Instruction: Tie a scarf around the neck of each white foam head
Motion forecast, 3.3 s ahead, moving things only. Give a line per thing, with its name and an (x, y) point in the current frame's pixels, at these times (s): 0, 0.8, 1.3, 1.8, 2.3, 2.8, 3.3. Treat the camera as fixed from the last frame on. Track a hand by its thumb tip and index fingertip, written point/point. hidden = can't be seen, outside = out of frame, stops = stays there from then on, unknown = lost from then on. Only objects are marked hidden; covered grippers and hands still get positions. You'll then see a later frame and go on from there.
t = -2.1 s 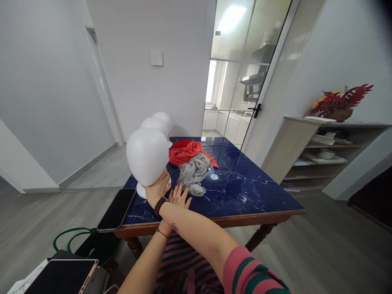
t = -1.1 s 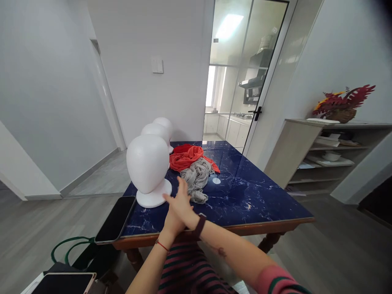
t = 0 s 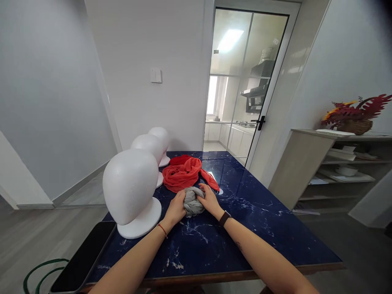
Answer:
grey scarf: (193, 202) (189, 199) (197, 194) (192, 201) (196, 200) (200, 193) (200, 197)
left hand: (186, 207)/(190, 199) (187, 204)/(186, 189) (183, 201)/(189, 195) (177, 198)/(179, 190) (180, 198)/(187, 191) (172, 195)/(175, 185) (177, 194)/(182, 192)
right hand: (198, 196)/(197, 187) (191, 202)/(191, 195) (210, 184)/(205, 186) (204, 189)/(207, 183) (192, 204)/(192, 194) (215, 184)/(216, 180) (213, 185)/(208, 184)

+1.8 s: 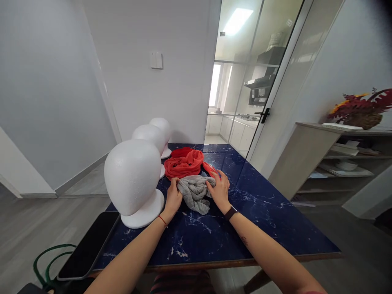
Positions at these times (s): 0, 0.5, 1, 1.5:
grey scarf: (195, 192) (199, 192) (203, 185) (204, 189)
left hand: (180, 189)/(182, 181) (182, 190)/(189, 182) (175, 186)/(177, 177) (180, 185)/(185, 184)
right hand: (207, 180)/(210, 175) (195, 195)/(195, 185) (218, 176)/(219, 172) (217, 177)/(212, 176)

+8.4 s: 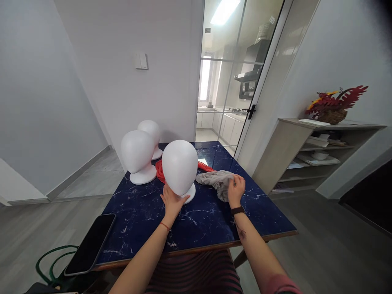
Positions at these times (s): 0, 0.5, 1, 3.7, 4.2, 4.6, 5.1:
grey scarf: (219, 182) (216, 211) (190, 219) (204, 196) (204, 203) (218, 210) (217, 181)
right hand: (232, 179)/(229, 178) (172, 281)/(164, 274) (208, 231)/(197, 216) unknown

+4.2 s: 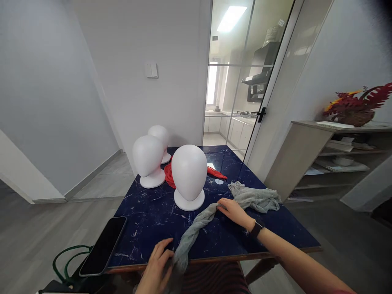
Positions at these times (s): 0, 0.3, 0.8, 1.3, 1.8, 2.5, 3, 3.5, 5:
grey scarf: (214, 209) (230, 218) (228, 187) (222, 217) (210, 197) (210, 137) (212, 192) (207, 209) (209, 245)
left hand: (171, 263)/(176, 253) (224, 285)/(221, 244) (164, 226)/(168, 221) (180, 231)/(186, 218) (154, 230)/(159, 238) (153, 164)/(156, 156) (166, 200)/(167, 193) (185, 207)/(188, 207) (194, 219)/(194, 205)
right hand: (219, 205)/(215, 204) (235, 212)/(228, 209) (276, 167)/(272, 165) (201, 257)/(197, 241) (248, 185)/(233, 191) (213, 139)/(214, 142) (207, 179)/(208, 182) (200, 197)/(197, 202) (171, 253)/(172, 234)

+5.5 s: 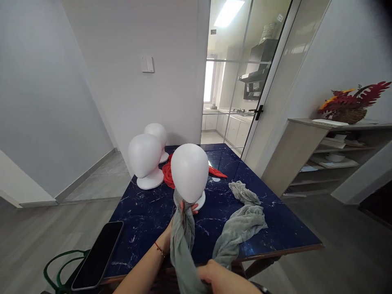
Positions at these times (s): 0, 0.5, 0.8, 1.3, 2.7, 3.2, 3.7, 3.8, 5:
grey scarf: (190, 271) (240, 179) (194, 159) (187, 220) (181, 230) (186, 232) (222, 191) (205, 166) (190, 226)
left hand: (182, 200)/(196, 204) (184, 201)/(194, 203) (185, 201)/(195, 203) (185, 201)/(197, 208) (197, 224)/(197, 211) (182, 201)/(196, 207) (186, 203)/(196, 204) (186, 203)/(196, 205) (194, 209)/(197, 206)

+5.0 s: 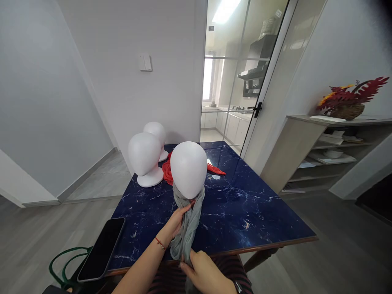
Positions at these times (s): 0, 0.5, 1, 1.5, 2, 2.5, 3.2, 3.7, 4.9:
left hand: (193, 205)/(196, 202) (186, 213)/(188, 217) (183, 247)/(187, 223) (182, 227)/(187, 227) (187, 240)/(195, 222) (181, 231)/(184, 216) (185, 216)/(187, 213) (185, 204)/(188, 203) (197, 219)/(189, 202)

